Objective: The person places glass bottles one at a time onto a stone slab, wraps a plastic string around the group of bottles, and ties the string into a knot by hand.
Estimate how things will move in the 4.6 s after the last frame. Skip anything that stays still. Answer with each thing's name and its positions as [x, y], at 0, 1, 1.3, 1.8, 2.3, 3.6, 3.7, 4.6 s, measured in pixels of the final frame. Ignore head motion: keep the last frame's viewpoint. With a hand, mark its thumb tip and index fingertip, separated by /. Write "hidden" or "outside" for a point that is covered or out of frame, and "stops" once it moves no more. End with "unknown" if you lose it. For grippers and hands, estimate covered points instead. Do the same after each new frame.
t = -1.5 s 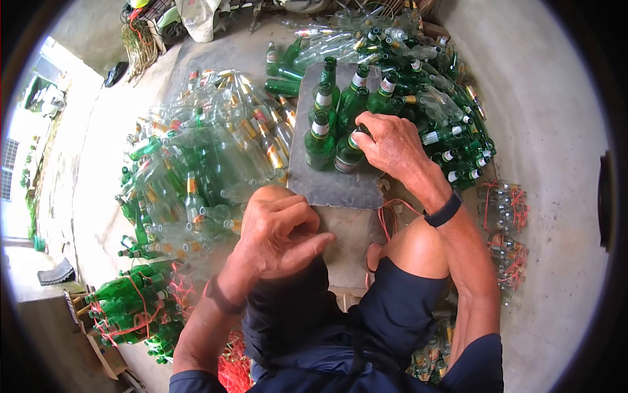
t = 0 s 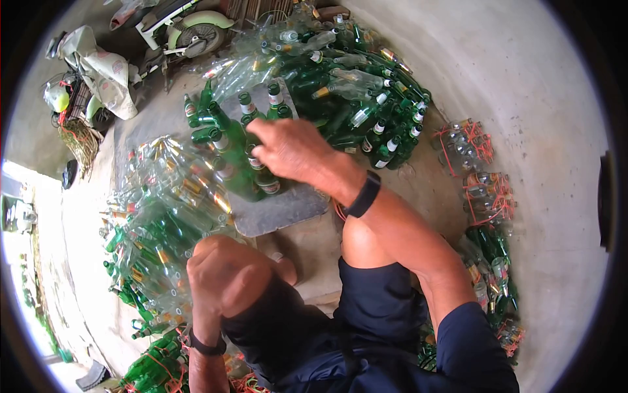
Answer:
green glass beer bottle: [386, 154] [382, 155] [379, 158] [344, 163] [297, 171] [293, 164] stops
left hand: [260, 267]/[236, 265] [257, 264]/[235, 260] [257, 265]/[235, 259] [253, 270]/[237, 268] [251, 270]/[233, 270] [250, 271]/[233, 271] [249, 272]/[232, 272] [230, 280]/[223, 279]
right hand: [258, 148]/[257, 133] [391, 144]/[394, 137] [387, 148]/[391, 142] [365, 143]/[368, 134] [299, 158]/[300, 146] [291, 153]/[290, 134] [293, 154]/[290, 133] [411, 195]/[404, 181]

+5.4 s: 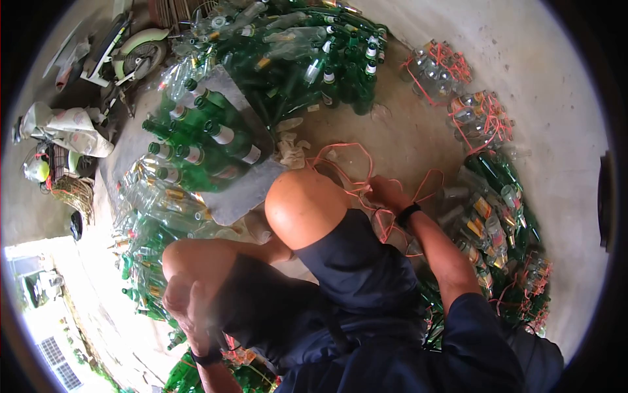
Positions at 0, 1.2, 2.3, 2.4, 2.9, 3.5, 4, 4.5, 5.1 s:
red plastic string: [363, 187] [376, 175] [451, 179] [447, 189] [426, 193] [459, 209] [449, 173] [400, 163] [364, 217]
left hand: [196, 280]/[194, 291] [190, 275]/[192, 288] [345, 272]/[340, 243] [356, 257]/[355, 225] [410, 254]/[417, 236] [394, 230]/[395, 221] [323, 192]/[323, 185] [281, 190]/[279, 182] [308, 246]/[302, 238]
right hand: [369, 194]/[370, 189] [381, 171]/[376, 170] [463, 188]/[459, 175] [458, 200]/[456, 188] [445, 210]/[443, 201] [527, 161]/[530, 146] [561, 137]/[562, 124] [497, 135]/[497, 129] [433, 166]/[435, 154]

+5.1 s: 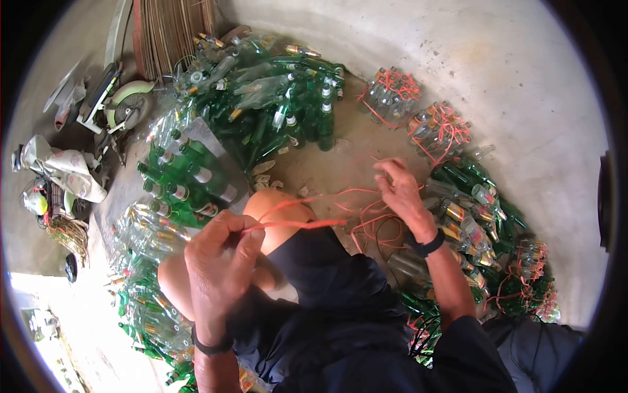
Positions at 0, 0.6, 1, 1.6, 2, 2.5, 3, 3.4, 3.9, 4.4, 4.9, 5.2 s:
red plastic string: [314, 224] [289, 245] [262, 221] [233, 208] [228, 210] [223, 209] [226, 208] [226, 209] [224, 213] [226, 219] [226, 224] [226, 224]
left hand: [255, 233]/[252, 230] [268, 249]/[261, 246] [228, 265]/[229, 274] [196, 252]/[197, 255] [193, 252]/[195, 255] [193, 252]/[196, 255] [193, 251]/[196, 255] [193, 252]/[195, 255] [191, 252]/[194, 256] [192, 255]/[194, 258] stops
right hand: [380, 177]/[379, 166] [297, 259]/[294, 254] [300, 196]/[302, 202] [264, 185]/[271, 184] [263, 191]/[270, 190] [262, 196]/[269, 195] [264, 199]/[275, 200] [264, 201]/[275, 200] [264, 200]/[275, 199] [269, 198]/[269, 197] stops

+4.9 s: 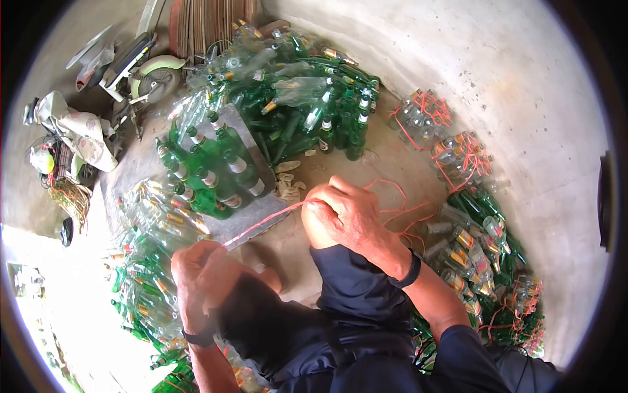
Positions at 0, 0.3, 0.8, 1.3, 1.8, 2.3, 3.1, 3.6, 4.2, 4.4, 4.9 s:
red plastic string: [265, 221] [265, 222] [265, 219] [269, 216] [280, 217] [259, 208] [192, 161] [176, 119] [280, 184] [283, 188] [287, 188]
left hand: [220, 249]/[220, 252] [221, 251]/[220, 252] [226, 257]/[225, 255] [262, 275]/[267, 280] [265, 288]/[274, 289] [221, 253]/[229, 256] [136, 194]/[143, 197] [148, 158]/[152, 160] [189, 184]/[190, 186] [190, 190]/[193, 191] [201, 204]/[199, 197]
right hand: [312, 202]/[318, 202] [314, 201]/[315, 199] [315, 200]/[318, 201] [315, 200]/[318, 198] [314, 200]/[322, 201] [317, 199]/[323, 199] [277, 127]/[287, 137] [221, 94]/[227, 102] [255, 140]/[255, 141] [252, 144]/[253, 147] [249, 150]/[253, 153]

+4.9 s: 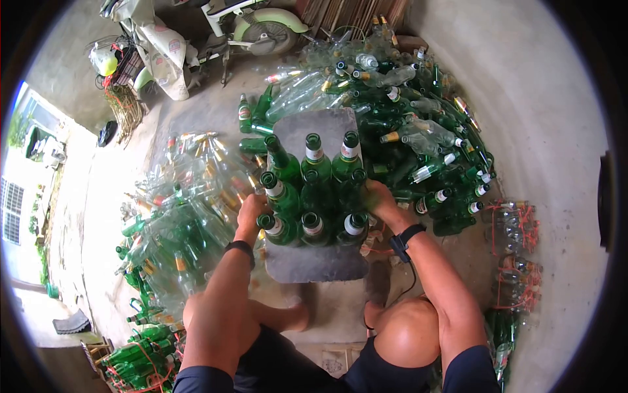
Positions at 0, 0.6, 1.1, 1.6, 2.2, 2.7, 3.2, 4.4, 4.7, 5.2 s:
red plastic string: [374, 248] [398, 249] [367, 228] [358, 236] [360, 232] [325, 268] [330, 257] [339, 252] stops
left hand: [269, 209]/[270, 199] [274, 227]/[270, 212] [275, 244]/[271, 242] [283, 247]/[289, 249] [292, 255]/[298, 254] [316, 260]/[322, 263] [340, 259]/[345, 262] [361, 254]/[364, 253] [358, 252]/[357, 249] [360, 253]/[359, 247]
right hand: [356, 184]/[357, 186] [371, 219]/[370, 219] [362, 241]/[366, 242] [356, 244]/[359, 246] [358, 245]/[360, 246] [357, 261]/[360, 263] [375, 263]/[378, 266] [372, 255]/[364, 260] [381, 249]/[372, 257] [382, 245]/[374, 254]

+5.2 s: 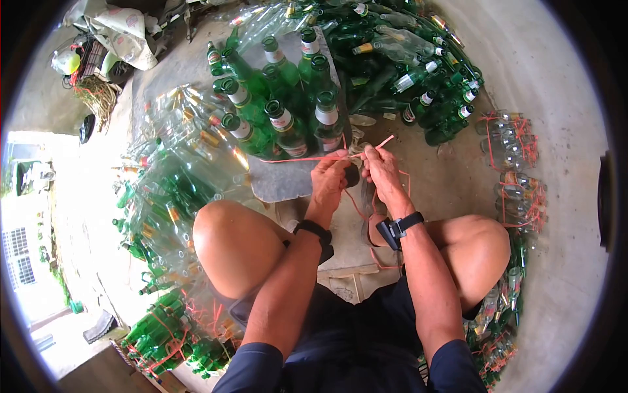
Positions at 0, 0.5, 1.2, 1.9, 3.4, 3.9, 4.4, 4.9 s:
left hand: [346, 157]/[345, 152] [343, 153]/[347, 157] [342, 150]/[343, 159] [344, 153]/[343, 160] [330, 150]/[332, 156] stops
right hand: [368, 146]/[362, 157] [350, 143]/[349, 153] [347, 145]/[346, 151] [356, 152]/[355, 151] [350, 146]/[355, 156] stops

